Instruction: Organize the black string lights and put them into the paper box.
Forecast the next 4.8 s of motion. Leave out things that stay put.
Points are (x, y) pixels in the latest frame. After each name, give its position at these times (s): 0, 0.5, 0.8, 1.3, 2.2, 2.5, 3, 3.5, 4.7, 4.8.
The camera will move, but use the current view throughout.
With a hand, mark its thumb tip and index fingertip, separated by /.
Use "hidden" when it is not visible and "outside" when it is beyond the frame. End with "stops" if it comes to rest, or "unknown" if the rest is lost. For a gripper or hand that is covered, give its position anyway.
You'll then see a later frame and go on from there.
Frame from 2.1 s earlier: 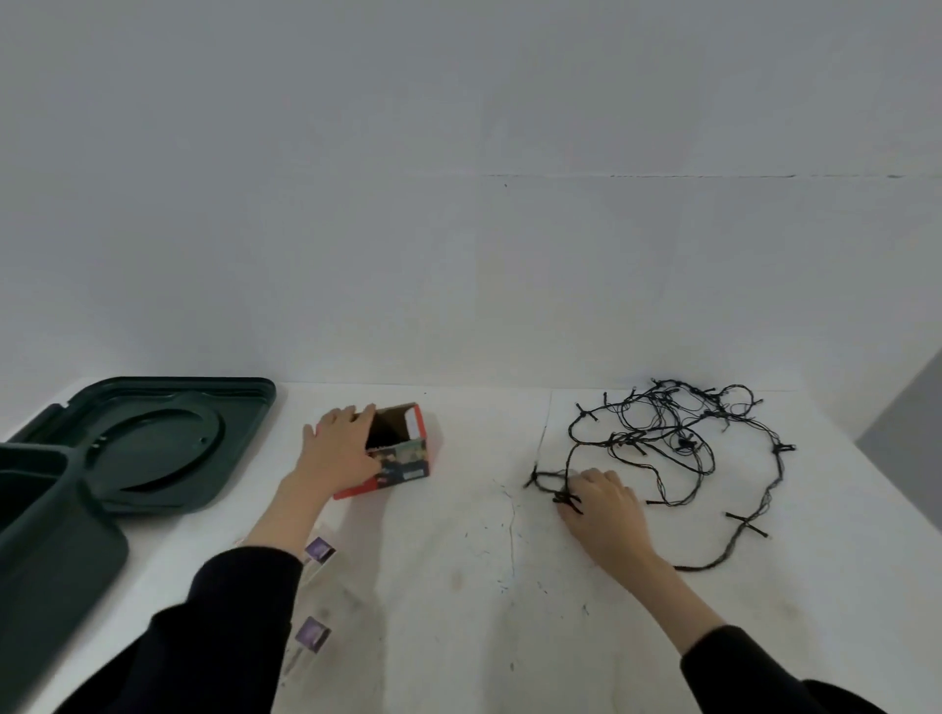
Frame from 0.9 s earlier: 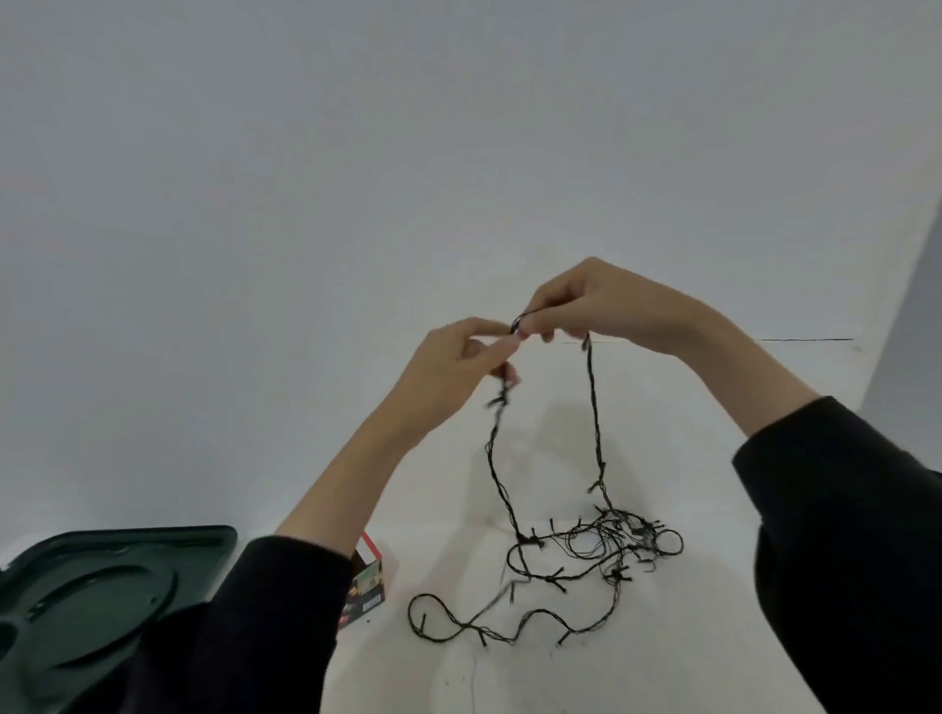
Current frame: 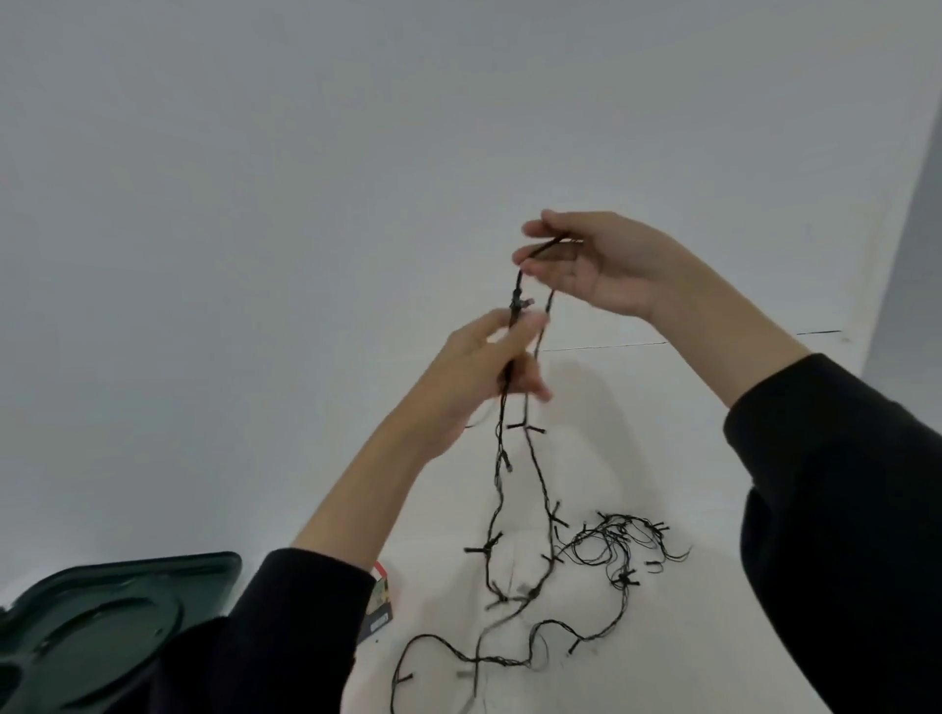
black string lights: (537, 501) (553, 542) (525, 549) (556, 533) (516, 526) (545, 563) (555, 567) (555, 598) (561, 561) (570, 555)
left hand: (538, 313)/(554, 323) (438, 418)/(443, 447) (506, 314)/(511, 342) (418, 332)/(429, 256) (440, 360)/(447, 383) (482, 270)/(491, 296) (517, 385)/(506, 407) (487, 508)/(491, 498) (510, 473)/(517, 468) (505, 468)/(512, 467)
right hand: (539, 215)/(528, 232) (666, 227)/(647, 237) (539, 330)/(540, 314) (597, 180)/(592, 194) (628, 196)/(616, 206) (511, 335)/(495, 295) (561, 315)/(553, 330) (623, 393)/(612, 401) (561, 389)/(560, 403) (575, 355)/(570, 370)

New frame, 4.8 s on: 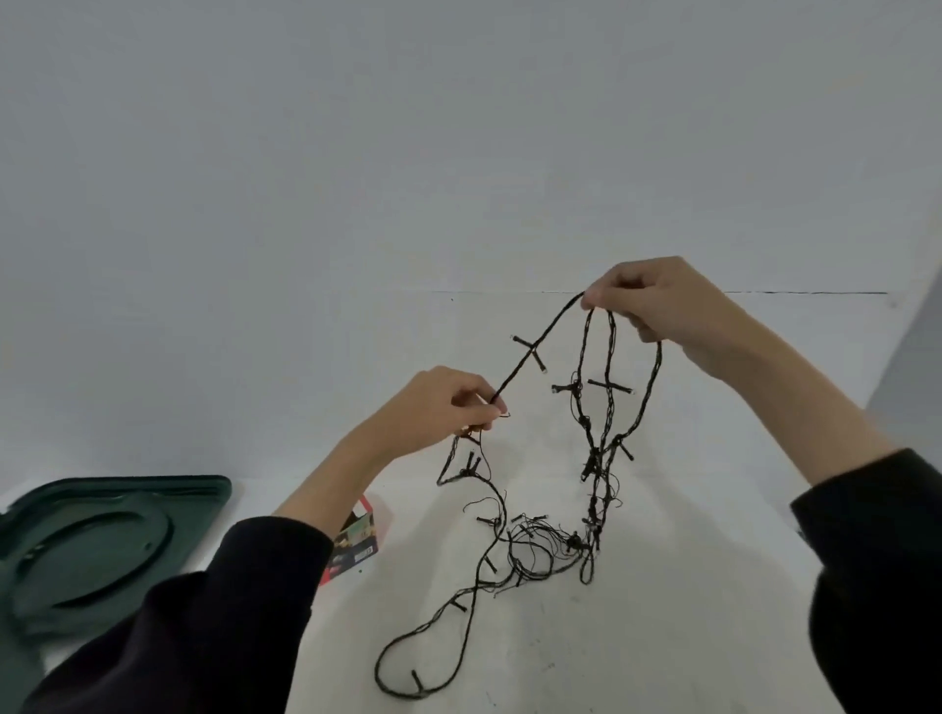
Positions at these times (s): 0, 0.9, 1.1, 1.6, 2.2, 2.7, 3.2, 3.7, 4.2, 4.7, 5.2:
black string lights: (559, 508) (533, 482) (559, 486) (521, 463) (569, 490) (568, 453) (553, 436) (530, 473) (566, 450) (602, 497) (529, 488)
left hand: (499, 412)/(506, 412) (489, 308)/(497, 281) (446, 325)/(448, 345) (539, 219)/(536, 244) (560, 237)/(551, 280) (458, 309)/(468, 337) (502, 363)/(501, 384) (538, 236)/(530, 263) (459, 300)/(457, 313) (410, 280)/(426, 312) (525, 329)/(507, 341)
right hand: (588, 292)/(581, 309) (588, 248)/(582, 281) (658, 224)/(643, 252) (539, 247)/(539, 270) (540, 298)/(533, 279) (639, 270)/(638, 267) (665, 187)/(646, 205) (545, 250)/(550, 286) (679, 184)/(656, 218) (699, 242)/(690, 250) (586, 276)/(592, 307)

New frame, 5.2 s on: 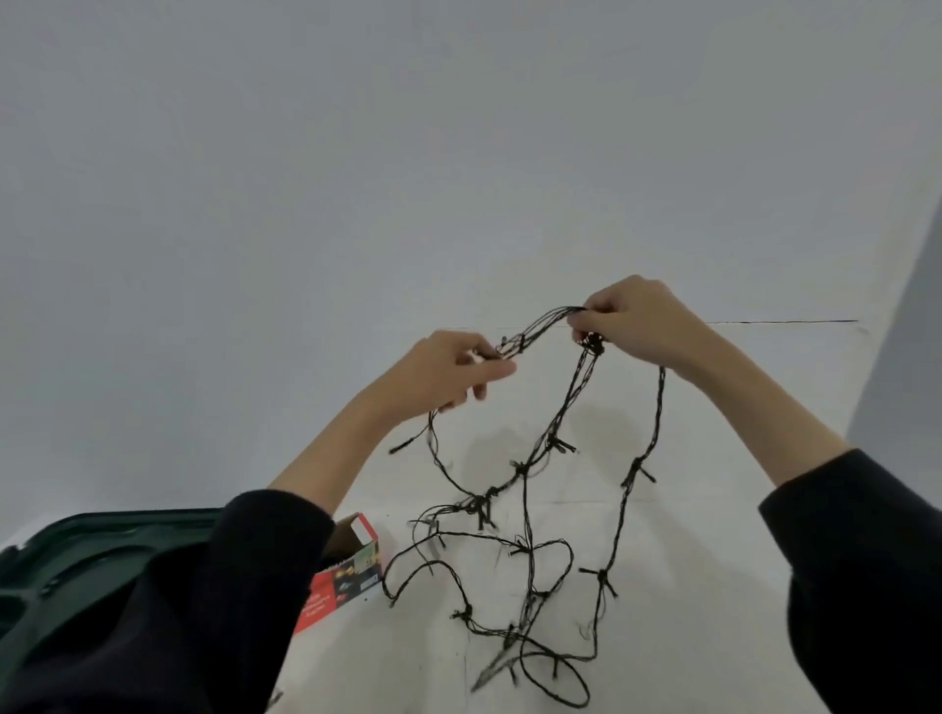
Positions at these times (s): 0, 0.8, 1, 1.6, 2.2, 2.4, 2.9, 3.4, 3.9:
black string lights: (524, 508) (536, 552) (521, 547) (502, 530) (517, 484) (527, 446) (522, 425) (544, 383) (499, 390)
left hand: (517, 363)/(502, 373) (451, 380)/(474, 406) (469, 388)/(494, 413) (485, 379)/(486, 398) (540, 258)/(537, 283) (468, 197)/(466, 218) (303, 249)/(314, 255) (398, 382)/(402, 403) (422, 487)/(424, 493)
right hand: (569, 315)/(575, 342) (631, 342)/(603, 340) (582, 291)/(551, 287) (616, 337)/(598, 329) (481, 452)/(484, 418) (515, 477)/(504, 470) (592, 491)/(607, 505) (609, 188)/(602, 222) (550, 162)/(559, 191)

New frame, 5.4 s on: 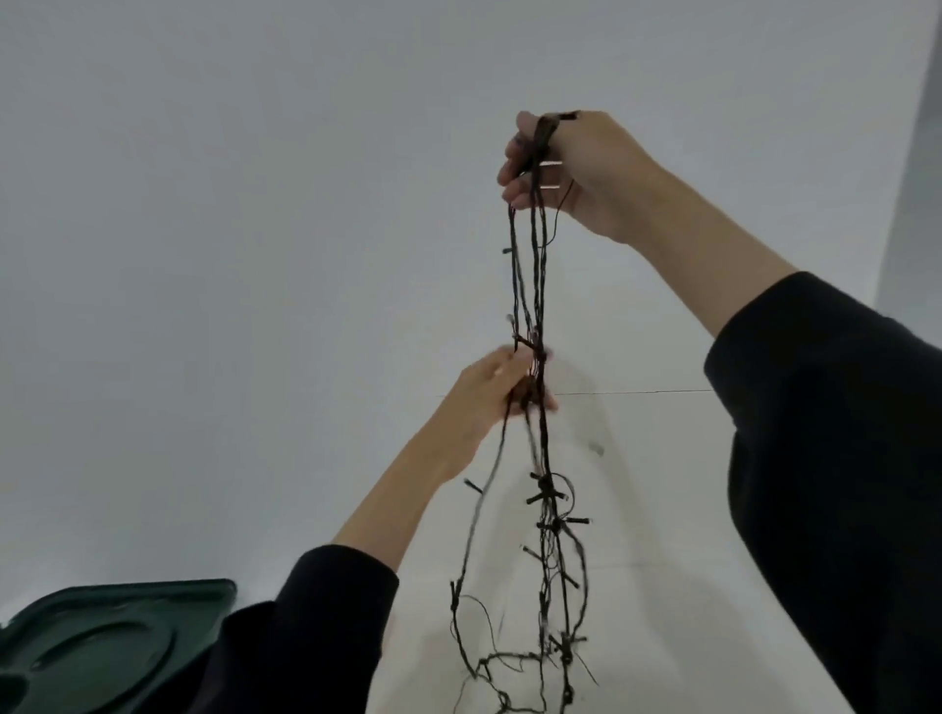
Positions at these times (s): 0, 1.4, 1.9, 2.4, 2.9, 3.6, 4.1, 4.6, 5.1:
black string lights: (537, 427) (512, 441) (473, 399) (428, 385) (441, 516) (492, 542) (507, 470) (508, 524) (501, 526)
left hand: (528, 342)/(554, 354) (478, 346)/(499, 336) (487, 410)/(474, 435) (418, 382)/(420, 399) (456, 403)/(467, 402) (454, 386)/(459, 361) (402, 428)/(403, 407) (463, 542)/(457, 478) (542, 521)/(541, 506)
right hand: (514, 125)/(512, 153) (509, 166)/(506, 190) (611, 196)/(603, 193) (656, 395)/(643, 405) (567, 600)/(538, 568) (462, 503)/(450, 494) (519, 482)/(506, 499) (512, 461)/(501, 455) (501, 463)/(484, 472)

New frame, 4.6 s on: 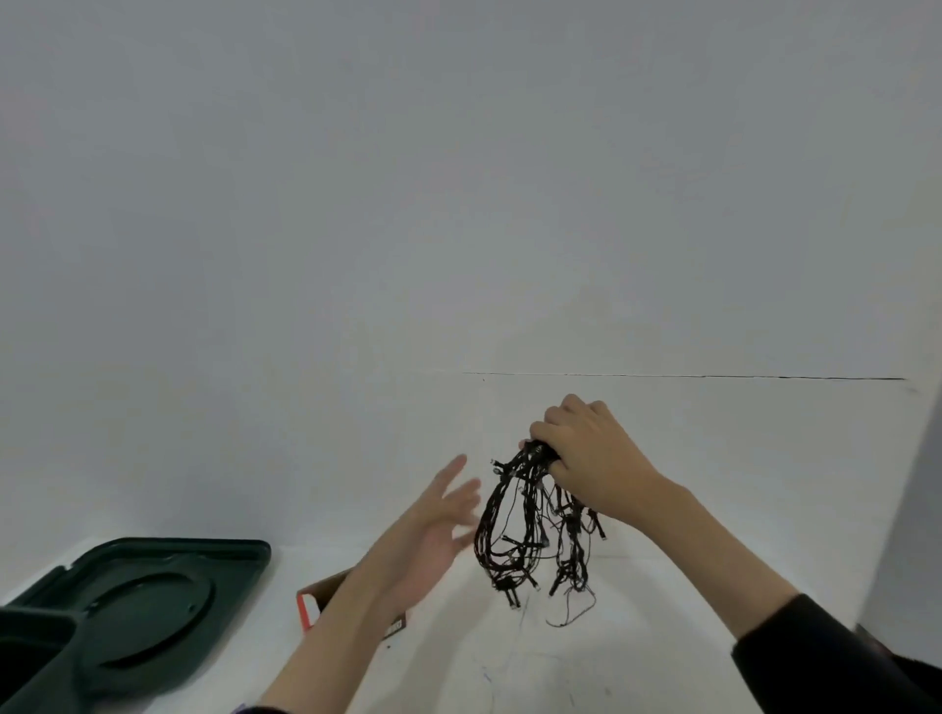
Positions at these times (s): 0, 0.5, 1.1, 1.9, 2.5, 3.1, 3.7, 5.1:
black string lights: (537, 508) (530, 511) (492, 513) (429, 526) (293, 588) (450, 586) outside outside
red paper box: (331, 604) (331, 604) (331, 604) (331, 604) (342, 599) (486, 679) outside outside
left hand: (488, 525)/(485, 457) (574, 508)/(574, 493) (523, 520)/(516, 533) (422, 477)/(424, 493) (279, 541)/(285, 549) (439, 538)/(452, 551) (600, 678)/(574, 693) outside
right hand: (544, 442)/(533, 435) (532, 444)/(513, 453) (552, 503)/(543, 504) (441, 547)/(422, 534) (393, 608)/(372, 595) (518, 695)/(505, 697) outside outside

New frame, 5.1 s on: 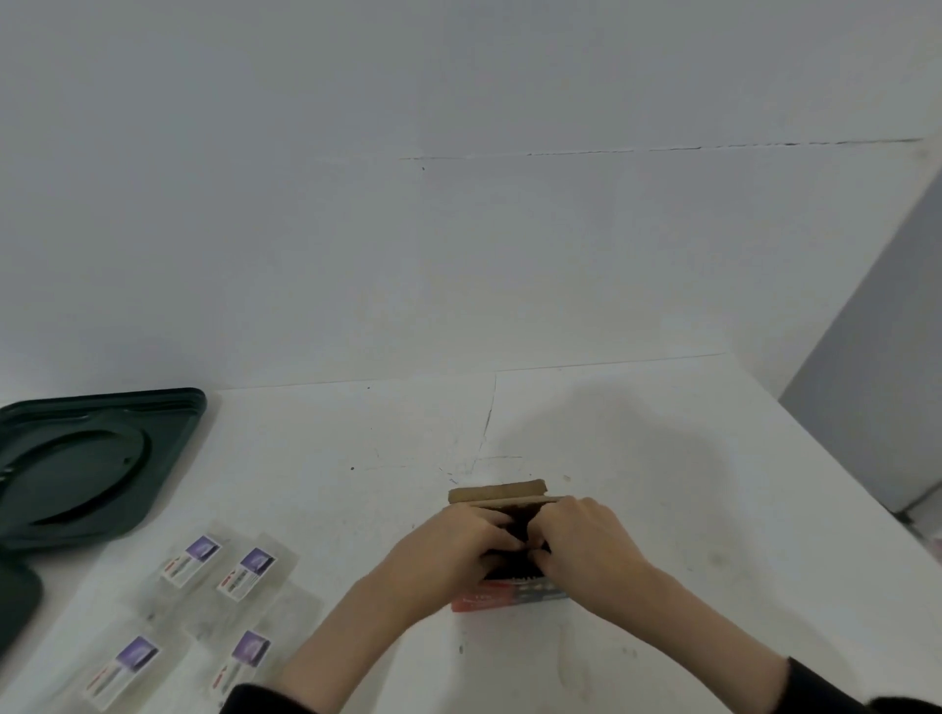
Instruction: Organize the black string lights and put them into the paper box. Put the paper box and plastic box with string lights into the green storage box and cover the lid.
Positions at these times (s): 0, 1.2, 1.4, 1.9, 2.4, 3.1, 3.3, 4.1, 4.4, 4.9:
red paper box: (509, 559) (513, 553) (519, 560) (517, 557) (513, 554) (296, 489) (281, 486) (254, 515) (254, 515) (301, 486)
green storage box: (15, 601) (15, 601) (15, 601) (15, 601) (15, 601) (15, 601) (15, 601) outside (412, 359) (560, 453)
left hand: (508, 549)/(525, 553) (489, 493)/(457, 430) (507, 538)/(514, 489) (487, 564)/(514, 520) (497, 578)/(503, 536) (178, 498)/(195, 467) outside outside (271, 503)/(292, 496) (313, 503)/(322, 405)
right hand: (535, 529)/(532, 542) (552, 475)/(534, 441) (566, 540)/(539, 519) (556, 564)/(538, 541) (552, 574)/(540, 550) (332, 511)/(331, 494) (314, 510)/(314, 493) (284, 399)/(278, 266) (467, 424)/(472, 423) (519, 551)/(520, 542)

